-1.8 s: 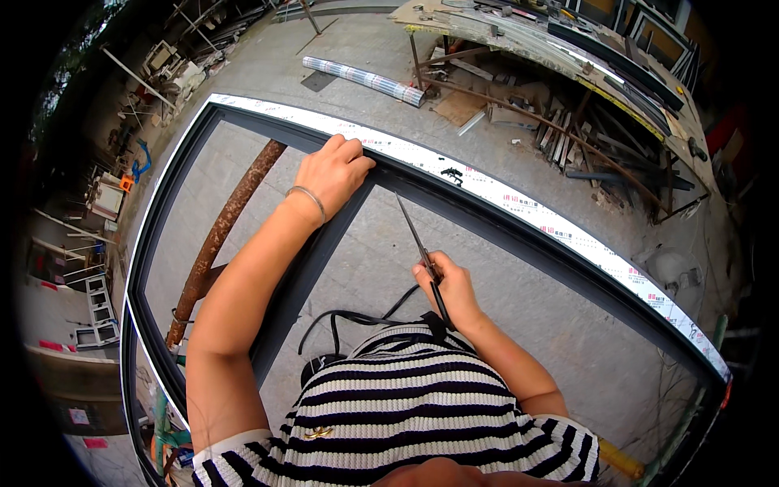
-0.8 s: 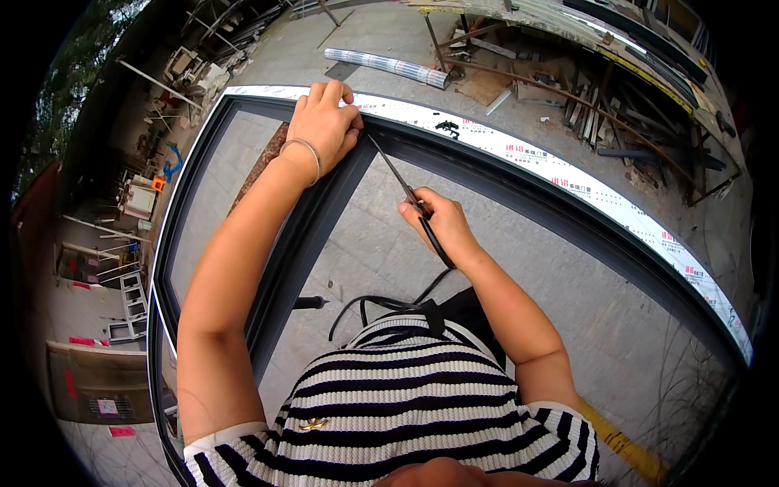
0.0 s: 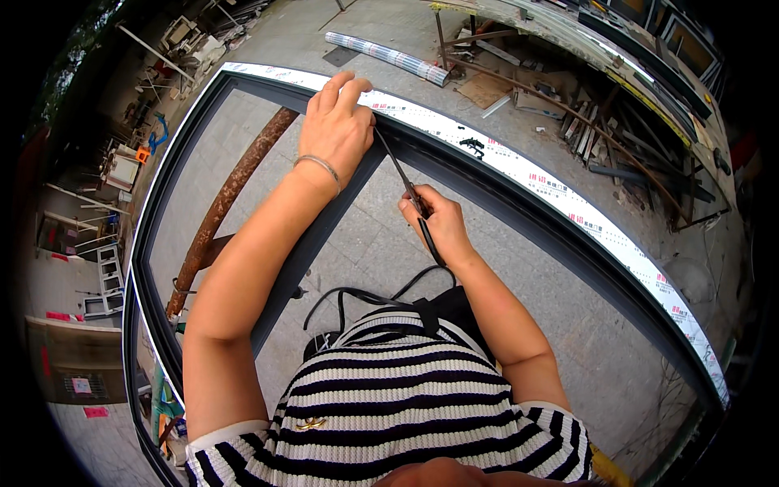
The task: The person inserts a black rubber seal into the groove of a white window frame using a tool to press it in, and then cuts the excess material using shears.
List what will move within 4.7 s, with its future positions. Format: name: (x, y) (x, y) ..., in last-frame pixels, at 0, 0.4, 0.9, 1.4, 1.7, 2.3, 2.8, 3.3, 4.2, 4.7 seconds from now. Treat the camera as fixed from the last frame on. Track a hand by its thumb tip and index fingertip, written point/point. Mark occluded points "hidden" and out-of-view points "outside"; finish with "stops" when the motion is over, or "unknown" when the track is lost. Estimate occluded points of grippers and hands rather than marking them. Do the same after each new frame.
black shears: (414, 197) (412, 194) (410, 195) (408, 192) (409, 191) (419, 215) (451, 253) (454, 263) (473, 262) (490, 275)
left hand: (365, 127)/(367, 121) (339, 128)/(344, 119) (332, 146)/(338, 137) (330, 149)/(338, 141) (329, 149)/(338, 141) (335, 151)/(344, 141) (366, 170)/(379, 151) (399, 146)/(410, 155) (390, 148)/(416, 161) (420, 284)/(422, 277)
right hand: (401, 204)/(410, 200) (399, 205)/(411, 201) (396, 206)/(410, 201) (395, 203)/(411, 199) (397, 201)/(412, 198) (409, 227)/(423, 218) (444, 264)/(454, 257) (451, 273)/(459, 268) (472, 271)/(478, 263) (494, 292)/(496, 275)

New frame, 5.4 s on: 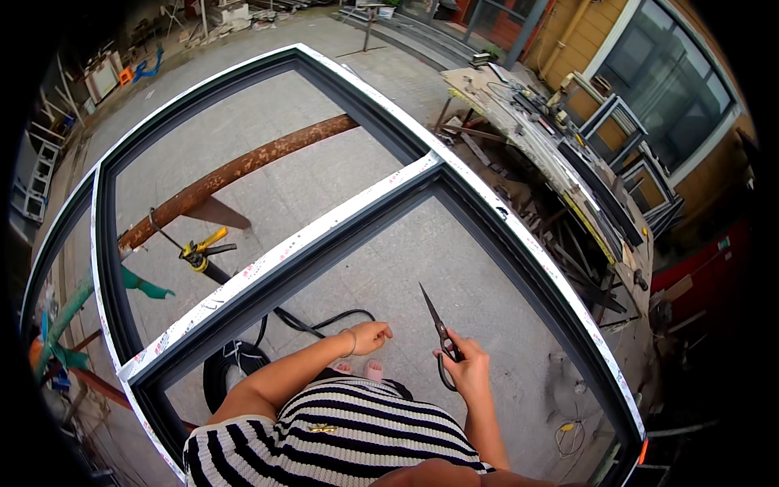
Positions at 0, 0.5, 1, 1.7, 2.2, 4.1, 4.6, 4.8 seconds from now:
black shears: (443, 336) (434, 135) (460, 146) hidden hidden hidden hidden hidden
left hand: (383, 341)/(389, 338) (355, 338)/(359, 333) (289, 420)/(290, 420) (315, 439)/(313, 437) (312, 459)/(307, 456) (240, 480)/(246, 481) (255, 485)/(254, 485) outside
right hand: (439, 354)/(451, 333) (449, 153)/(444, 132) (479, 157)/(456, 136) (361, 311)/(355, 310) (393, 350)/(396, 351) (331, 468)/(330, 467) stops

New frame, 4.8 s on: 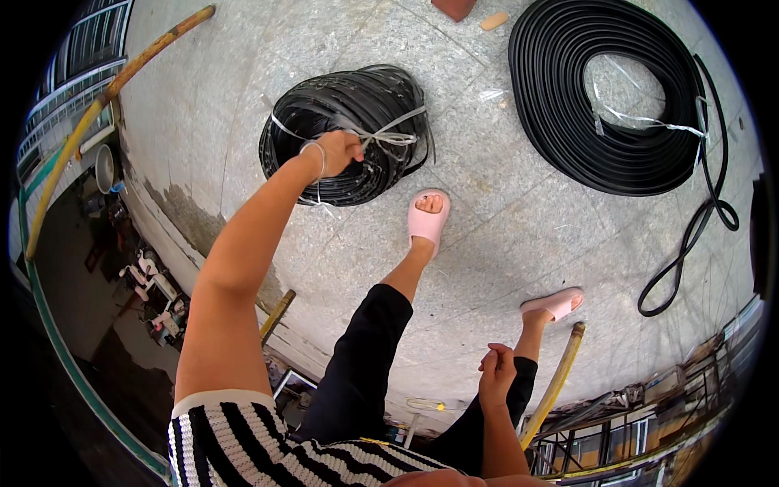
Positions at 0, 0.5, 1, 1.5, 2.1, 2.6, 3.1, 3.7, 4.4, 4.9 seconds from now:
white plastic tie string: (380, 134) (347, 146) (365, 129) (363, 131) (314, 169) stops
left hand: (352, 152)/(348, 156) (332, 279)/(332, 290) (258, 158)/(261, 153) (374, 159)/(370, 156) (331, 227)/(324, 212) (318, 247)/(320, 252) (277, 199)/(277, 192) (270, 119)/(271, 118) (263, 143)/(278, 150) (246, 129)/(253, 129)
right hand: (492, 353)/(490, 348) (486, 349)/(483, 345) (483, 345)/(481, 341) (480, 344)/(478, 340) stops

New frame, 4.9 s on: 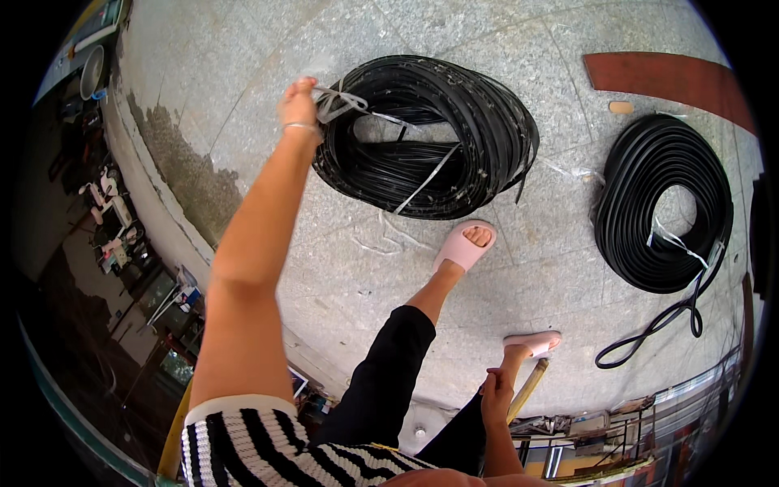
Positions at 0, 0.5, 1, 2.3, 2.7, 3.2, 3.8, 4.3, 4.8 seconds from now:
black rubber seal strip: hidden hidden hidden (360, 249) (545, 325) (530, 383) (559, 414) (560, 432) (577, 460)
white plastic tie string: (337, 101) (323, 75) (364, 129) (399, 122) stops
left hand: (303, 77)/(309, 79) (297, 61)/(283, 63) (372, 187)/(368, 174) (420, 369)/(426, 366) (457, 454)/(464, 452) (529, 385)/(521, 386) (555, 409)/(551, 407) (487, 464)/(460, 447) (567, 468)/(568, 463)
right hand: (492, 375)/(488, 373) (492, 378)/(489, 376) (490, 382)/(487, 380) (494, 386)/(489, 382) (551, 404)/(529, 407) (521, 418)/(519, 416) (546, 438)/(547, 433) (549, 454)/(549, 451) (559, 470)/(562, 470)

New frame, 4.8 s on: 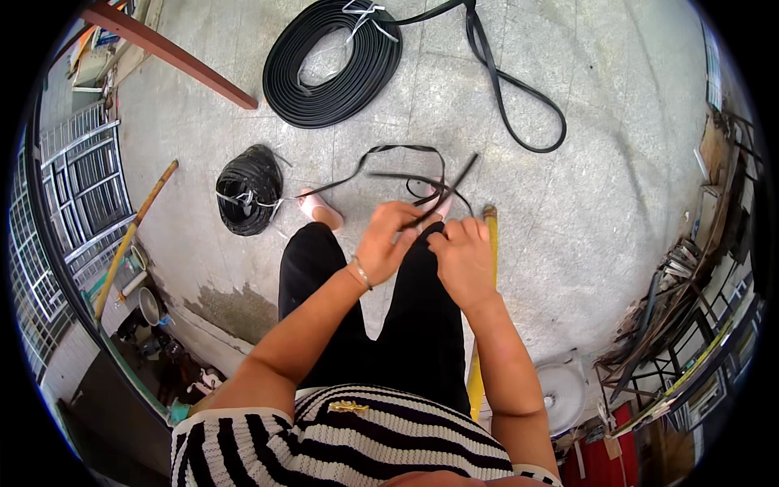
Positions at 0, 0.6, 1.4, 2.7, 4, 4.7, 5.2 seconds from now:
black rubber seal strip: (432, 207) (483, 214) (364, 177) (139, 416) (198, 462) (176, 427) (191, 434)
left hand: (409, 226)/(407, 220) (462, 244)/(453, 238) (386, 209)/(393, 213) (274, 449)/(266, 422) (299, 426)/(262, 392) (277, 411)/(284, 388) (291, 405)/(301, 386)
right hand: (440, 243)/(440, 239) (521, 193)/(505, 196) (190, 312)/(201, 257) unknown

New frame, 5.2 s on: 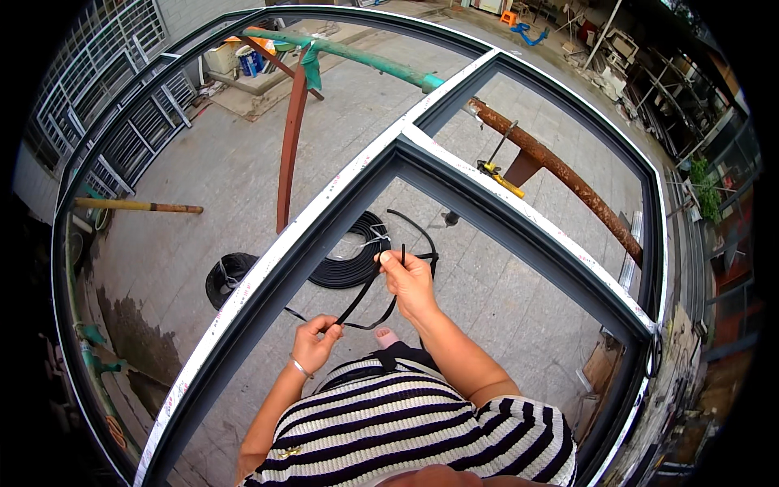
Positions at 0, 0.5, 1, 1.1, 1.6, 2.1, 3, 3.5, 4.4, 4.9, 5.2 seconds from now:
black rubber seal strip: (359, 296) (302, 333) (258, 402) (258, 413) (265, 440) (256, 424) (421, 312) (430, 307) (428, 315) (398, 308) (384, 311)
left hand: (338, 328)/(339, 329) (303, 349)/(302, 348) (275, 413)/(273, 411) (275, 421)/(273, 418) (282, 443)/(277, 439) (271, 425)/(269, 424) (376, 327)/(377, 326) (390, 323)/(390, 321) (398, 334)/(399, 329) (386, 326)/(387, 324) (375, 327)/(378, 328)
right hand: (384, 255)/(377, 260) (293, 311)/(304, 314) (235, 405)/(245, 395) (236, 418)/(245, 407) (235, 443)/(237, 434) (236, 430)/(237, 426) (451, 305)/(446, 309) (458, 303)/(451, 307) (456, 306)/(453, 306) (415, 297)/(411, 296) (400, 299)/(395, 298)

